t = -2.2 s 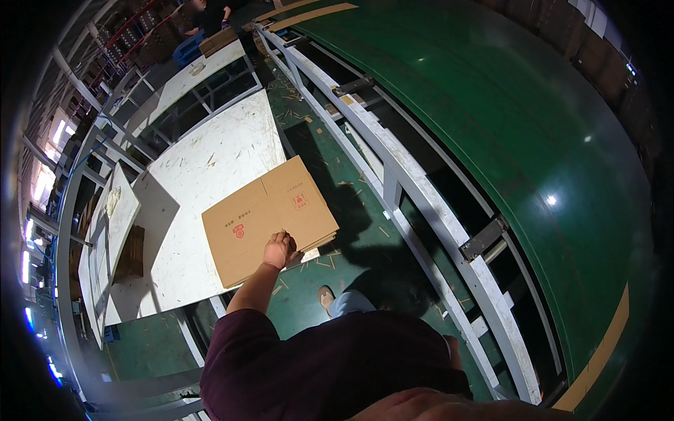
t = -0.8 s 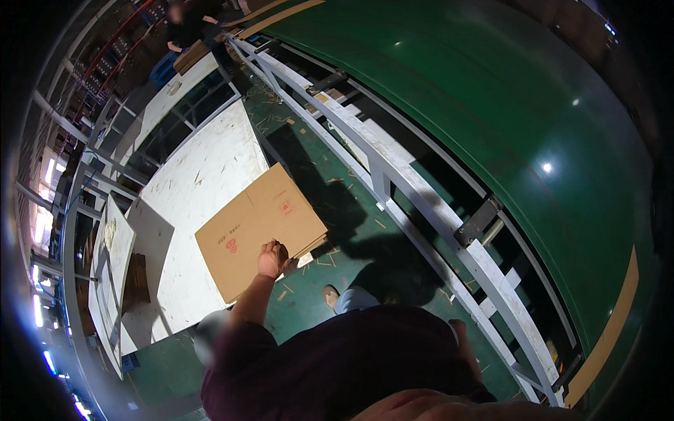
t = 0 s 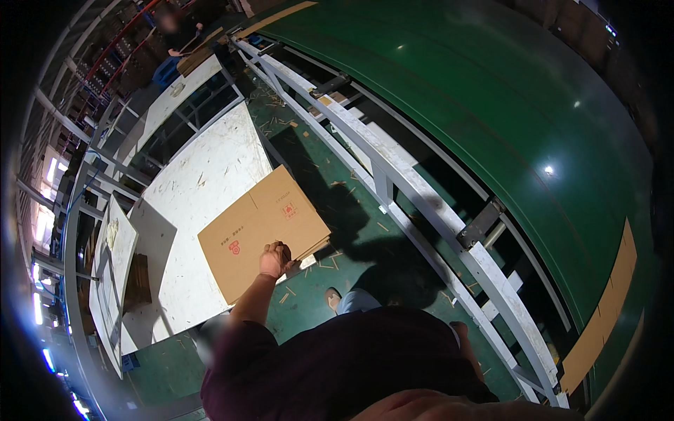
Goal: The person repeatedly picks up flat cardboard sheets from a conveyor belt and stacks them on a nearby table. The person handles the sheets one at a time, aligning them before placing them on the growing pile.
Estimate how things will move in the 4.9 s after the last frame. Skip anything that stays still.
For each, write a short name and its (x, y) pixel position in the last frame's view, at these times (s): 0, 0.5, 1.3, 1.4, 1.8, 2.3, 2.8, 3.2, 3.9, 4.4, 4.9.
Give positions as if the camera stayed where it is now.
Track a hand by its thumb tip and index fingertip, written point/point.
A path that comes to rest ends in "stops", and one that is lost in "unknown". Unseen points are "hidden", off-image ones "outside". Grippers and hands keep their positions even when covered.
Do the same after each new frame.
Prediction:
brown cardboard sheet with red logo: (606, 310) (606, 310) (585, 214) (572, 201) (532, 179) (369, 135) (206, 205) (235, 220) (246, 218) (221, 224) (240, 229)
left hand: (291, 263)/(280, 248) (291, 262)/(280, 246) (285, 261)/(275, 246) (287, 264)/(274, 249) (293, 267)/(283, 251) (302, 263)/(290, 247) (318, 272)/(313, 269) (286, 282)/(286, 273) (296, 266)/(290, 252) (291, 267)/(280, 248) (204, 257)/(208, 261)
right hand: (445, 326)/(448, 324) (444, 326)/(447, 324) (521, 304)/(528, 296) (529, 294)/(540, 279) (504, 274)/(522, 245) (462, 173)/(466, 170) (284, 221)/(292, 221) (282, 251)/(292, 255) (358, 177)/(364, 168) (284, 236)/(282, 230) (303, 205)/(312, 182)

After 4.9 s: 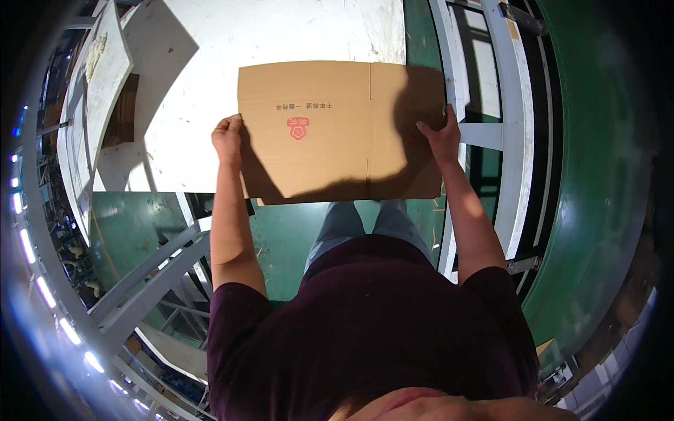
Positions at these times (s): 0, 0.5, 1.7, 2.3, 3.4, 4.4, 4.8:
brown cardboard sheet with red logo: (341, 132) (344, 132) (343, 129) (338, 128) (335, 115) (335, 115) hidden
brown cardboard sheet with red logo: hidden hidden (525, 372) (525, 372) (541, 330) (294, 409) (291, 286)
left hand: (239, 114)/(242, 116) (248, 112)/(245, 121) (368, 192)/(372, 168) (364, 187)/(368, 169) (329, 165)/(331, 138) (366, 187)/(367, 168) (349, 199)/(353, 180)
right hand: (421, 125)/(445, 105) (413, 132)/(438, 112) (423, 123)/(438, 110) (378, 140)/(392, 114) (478, 330)/(488, 330) (382, 174)/(380, 157) (354, 163)/(361, 158)

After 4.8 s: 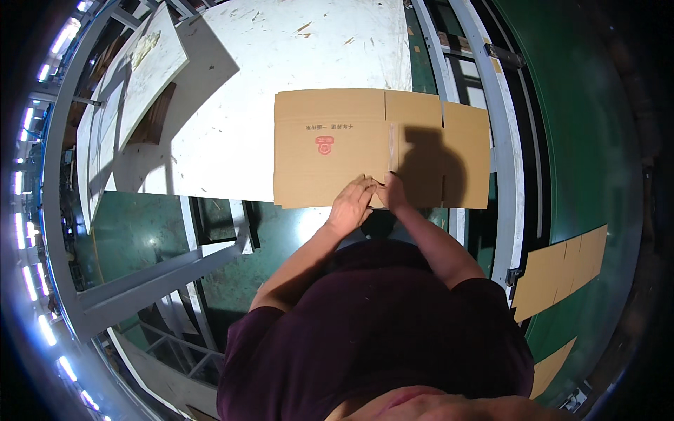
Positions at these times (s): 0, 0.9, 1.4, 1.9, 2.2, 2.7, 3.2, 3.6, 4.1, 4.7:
brown cardboard sheet with red logo: (381, 148) (378, 146) (365, 143) (367, 142) (373, 141) (360, 148) (359, 149) (361, 148) stops
brown cardboard sheet with red logo: hidden hidden (564, 350) (564, 350) (564, 350) (564, 350) (564, 350) (564, 350) (585, 195) (581, 135)
left hand: (369, 210)/(374, 190) (379, 207)/(381, 184) (378, 206)/(384, 184) (380, 209)/(383, 184) (377, 207)/(381, 185) (263, 143)/(262, 144) (271, 143)/(266, 144) (375, 207)/(380, 181) (377, 196)/(381, 185) (373, 199)/(377, 187)
right hand: (372, 182)/(378, 178) (394, 175)/(396, 162) (436, 145)/(440, 144) (432, 148)/(439, 146) (425, 148)/(432, 146) (424, 150)/(428, 135) (422, 152)/(433, 128) (422, 151)/(436, 127) (498, 199)/(519, 185) (570, 172)/(571, 161)

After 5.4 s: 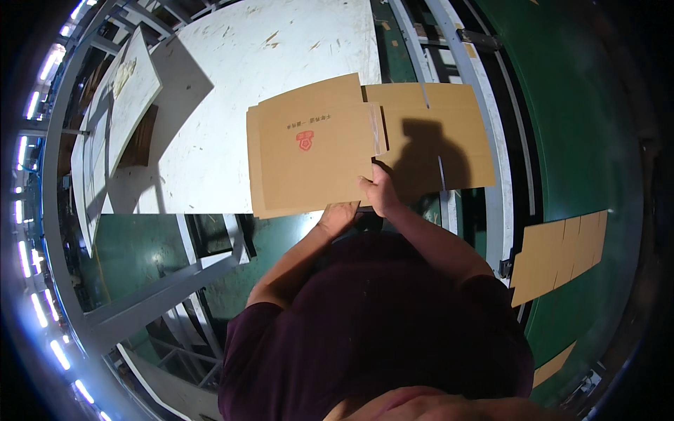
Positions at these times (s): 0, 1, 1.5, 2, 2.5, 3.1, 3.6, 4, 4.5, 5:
brown cardboard sheet with red logo: (374, 141) (348, 137) (340, 141) (340, 143) (340, 150) (338, 150) (336, 150) stops
brown cardboard sheet with red logo: (555, 364) (555, 364) (555, 364) (555, 364) (555, 364) (555, 364) (555, 364) (554, 121) (540, 116) (519, 99)
left hand: (358, 215)/(358, 195) (367, 200)/(368, 182) (356, 185)/(353, 169) (257, 146)/(256, 148) (256, 144)/(252, 149) (370, 206)/(372, 181) (362, 206)/(365, 183) (357, 196)/(361, 186) (351, 211)/(357, 187) (358, 207)/(359, 184)
right hand: (358, 179)/(356, 166) (411, 152)/(419, 137) (412, 136)/(418, 128) (421, 137)/(420, 135) (415, 145)/(422, 141) (411, 139)/(414, 127) (409, 140)/(410, 125) (513, 167)/(527, 153) (547, 154)/(544, 153) (497, 142)/(496, 136)

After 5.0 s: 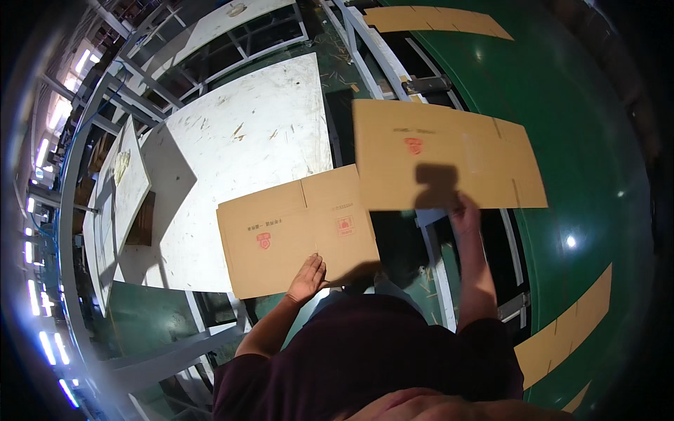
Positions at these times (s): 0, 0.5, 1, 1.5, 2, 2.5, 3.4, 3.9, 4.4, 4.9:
brown cardboard sheet with red logo: (448, 156) (296, 247) (294, 250) (296, 247) (285, 243) (291, 238) (297, 233) stops
brown cardboard sheet with red logo: (568, 330) (568, 330) (568, 330) (568, 330) (568, 330) (568, 330) (568, 330) (547, 231) (518, 220) (336, 229)
left hand: (328, 284)/(324, 264) (332, 287)/(333, 278) (320, 290)/(325, 278) (324, 289)/(327, 281) (300, 271)/(290, 260) (225, 242)/(225, 246) (323, 284)/(320, 267) (315, 283)/(314, 268) (318, 288)/(316, 268) (329, 288)/(326, 271)
right hand: (460, 193)/(460, 186) (325, 267)/(315, 271) (318, 302)/(326, 305) (400, 202)/(394, 210) (337, 251)/(336, 228) (341, 249)/(352, 211) (428, 239)/(441, 225) (508, 267)/(516, 255) (505, 240)/(506, 239) (349, 257)/(347, 247)

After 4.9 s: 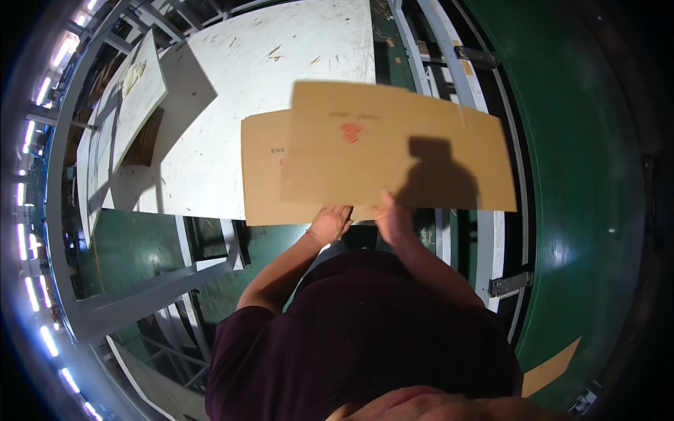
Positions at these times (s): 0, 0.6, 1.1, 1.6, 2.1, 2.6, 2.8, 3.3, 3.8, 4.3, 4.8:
brown cardboard sheet with red logo: (398, 151) (359, 167) (361, 166) (333, 163) (329, 160) (331, 163) (331, 163) (331, 163) hidden hidden hidden
brown cardboard sheet with red logo: (552, 367) (552, 367) (552, 367) (552, 367) (552, 367) (553, 145) (558, 119) (388, 138) (356, 164) (365, 166) (336, 160)
left hand: (350, 224)/(350, 205) (349, 223)/(360, 208) (350, 224)/(356, 213) (353, 227)/(356, 210) (352, 223)/(355, 207) (343, 224)/(346, 210) (342, 225)/(346, 211) (355, 216)/(356, 202) (339, 220)/(345, 207) (357, 221)/(359, 206) (345, 213)/(342, 188)
right hand: (385, 191)/(382, 181) (336, 237)/(337, 243) (472, 154)/(457, 161) (375, 184)/(380, 163) (414, 152)/(412, 157) (510, 179)/(518, 168) (530, 135)/(535, 136) (416, 191)/(412, 183) (348, 206)/(333, 215) (477, 155)/(477, 165) (385, 178)/(389, 159)

